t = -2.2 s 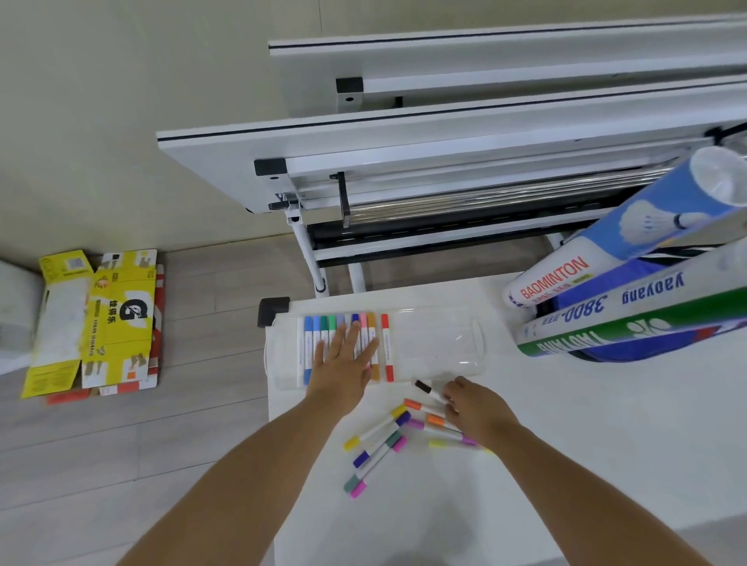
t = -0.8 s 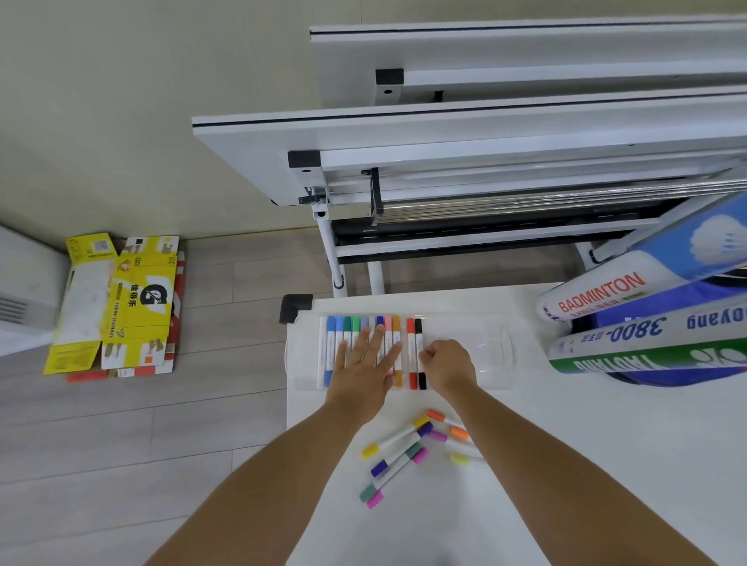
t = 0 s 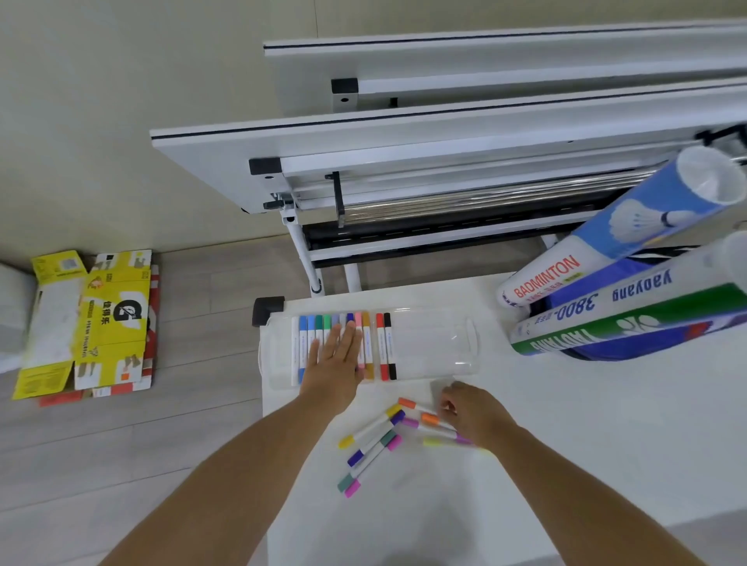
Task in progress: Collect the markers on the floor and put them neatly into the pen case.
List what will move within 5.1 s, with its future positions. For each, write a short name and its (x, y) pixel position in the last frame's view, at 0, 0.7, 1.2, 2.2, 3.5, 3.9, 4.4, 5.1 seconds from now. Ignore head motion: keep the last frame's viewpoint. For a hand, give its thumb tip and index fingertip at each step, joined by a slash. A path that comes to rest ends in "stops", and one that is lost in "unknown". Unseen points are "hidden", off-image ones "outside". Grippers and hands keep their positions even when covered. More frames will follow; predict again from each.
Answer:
red-orange-capped marker: (426, 410) (412, 352) (398, 343) stops
yellow-capped marker: (370, 426) (370, 426) (370, 426) (375, 422) (405, 342) stops
orange-capped marker: (445, 425) (445, 425) (445, 425) (445, 425) (445, 425) (450, 428) (446, 417) (413, 342)
right hand: (441, 406)/(445, 408) (414, 355)/(417, 368) (400, 340)/(409, 351) (404, 429)/(392, 413) (411, 350)/(421, 360) (463, 420)/(462, 419) (457, 420)/(456, 413) (411, 339)/(418, 350)

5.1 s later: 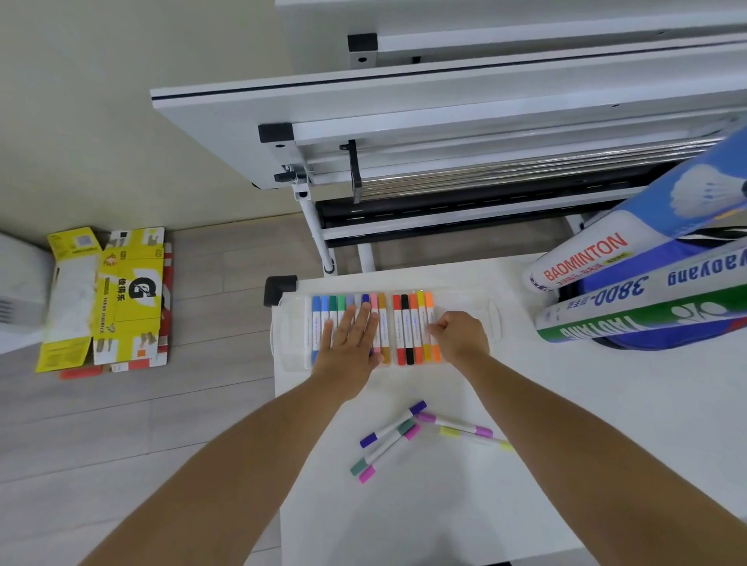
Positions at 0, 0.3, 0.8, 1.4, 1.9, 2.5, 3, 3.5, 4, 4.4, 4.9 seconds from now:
lilac-capped marker: (455, 425) (455, 425) (450, 424) (458, 367) (441, 326) stops
pale yellow-capped marker: (477, 439) (477, 439) (477, 439) (477, 439) (477, 439) (477, 439) (466, 437) (456, 337) (450, 325) stops
right hand: (430, 322)/(437, 334) (431, 324)/(445, 335) (464, 420)/(471, 418) (468, 382)/(477, 391) (439, 324)/(449, 335) (463, 386)/(470, 384) (481, 449)/(476, 436) (457, 342)/(457, 348) (452, 327)/(457, 337) (448, 321)/(453, 333) (450, 317)/(459, 328)

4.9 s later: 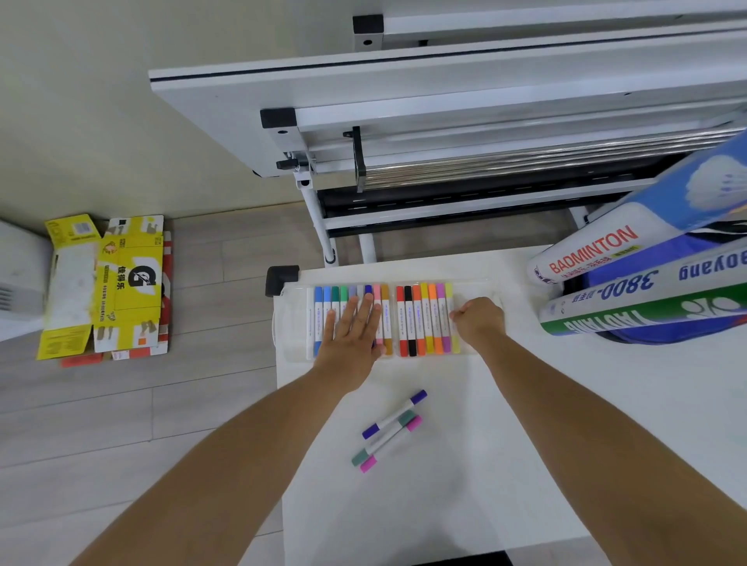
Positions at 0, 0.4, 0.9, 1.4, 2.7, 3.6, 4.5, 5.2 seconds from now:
pale yellow-capped marker: (453, 317) (456, 333) stops
indigo-capped marker: (394, 414) (394, 414) (394, 413) (471, 323) (463, 325) stops
grey-green-capped marker: (383, 438) (383, 438) (383, 438) (383, 438) (384, 445) (467, 340) (477, 322) (475, 341)
right hand: (453, 309)/(462, 321) (422, 349)/(426, 355) (413, 419)/(401, 405) (464, 326)/(472, 324) (409, 410)/(408, 408) (467, 346)/(471, 354) (468, 319)/(478, 325) (411, 443)/(413, 433)

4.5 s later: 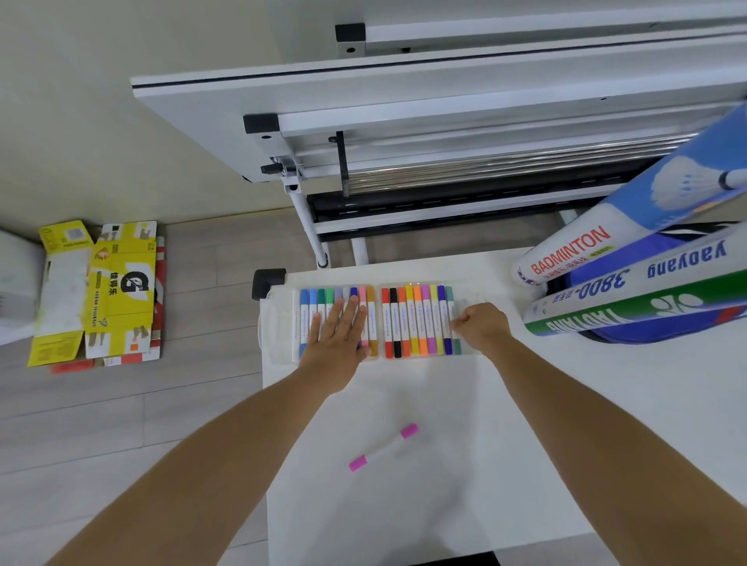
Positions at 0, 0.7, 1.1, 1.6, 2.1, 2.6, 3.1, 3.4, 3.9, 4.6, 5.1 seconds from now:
clear plastic marker case: (378, 322) (378, 322) (378, 322) (378, 322) (378, 322) (378, 322) (368, 341) (364, 345) (353, 353) (411, 353) (408, 353)
grey-green-capped marker: (453, 321) (435, 335) (435, 335) (435, 335) (435, 335) (435, 335) (435, 335) (435, 335) (435, 335) hidden hidden
pink-capped marker: (384, 447) (382, 451) (406, 387) (463, 320) (461, 316) (460, 316) (446, 350) (446, 350) (446, 350) hidden hidden
left hand: (366, 346)/(359, 304) (364, 345)/(357, 304) (366, 343)/(358, 304) (366, 345)/(358, 304) (366, 345)/(359, 304) (366, 345)/(359, 304) (343, 368)/(339, 329) (266, 368)/(244, 334) (294, 358)/(286, 314) (455, 412)/(458, 357) (396, 392)/(406, 347)
right hand: (453, 320)/(463, 326) (395, 444)/(398, 434) (416, 396)/(419, 393) (467, 321)/(469, 333) (463, 313)/(470, 328) (465, 310)/(474, 322) (454, 346)/(475, 321) (449, 359)/(474, 329) (471, 360)/(480, 348) (483, 345)/(472, 359) (478, 342)/(476, 339)

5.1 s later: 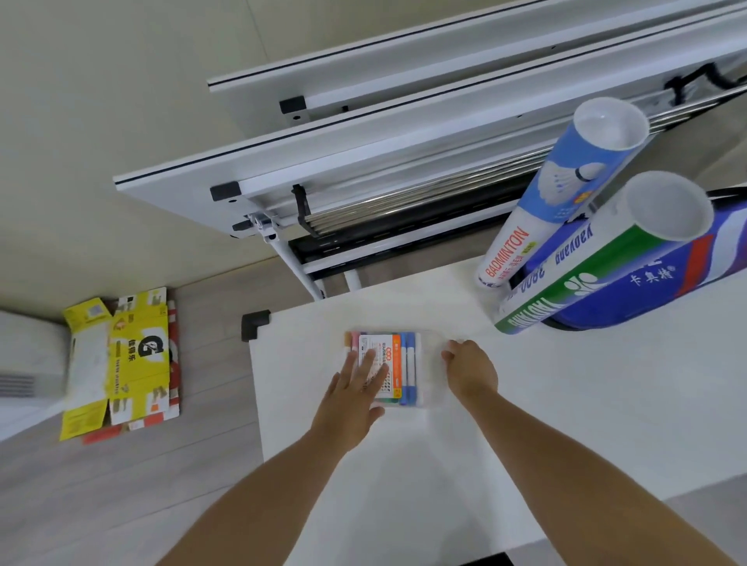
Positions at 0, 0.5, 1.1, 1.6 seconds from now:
clear plastic marker case: (388, 369) (391, 371) (364, 371) (303, 349)
left hand: (380, 407)/(383, 363) (380, 406)/(382, 363) (354, 410)/(355, 367) (290, 385)/(291, 345)
right hand: (450, 349)/(451, 347) (460, 394)/(457, 413) (423, 387)/(428, 402) (349, 373)/(363, 362)

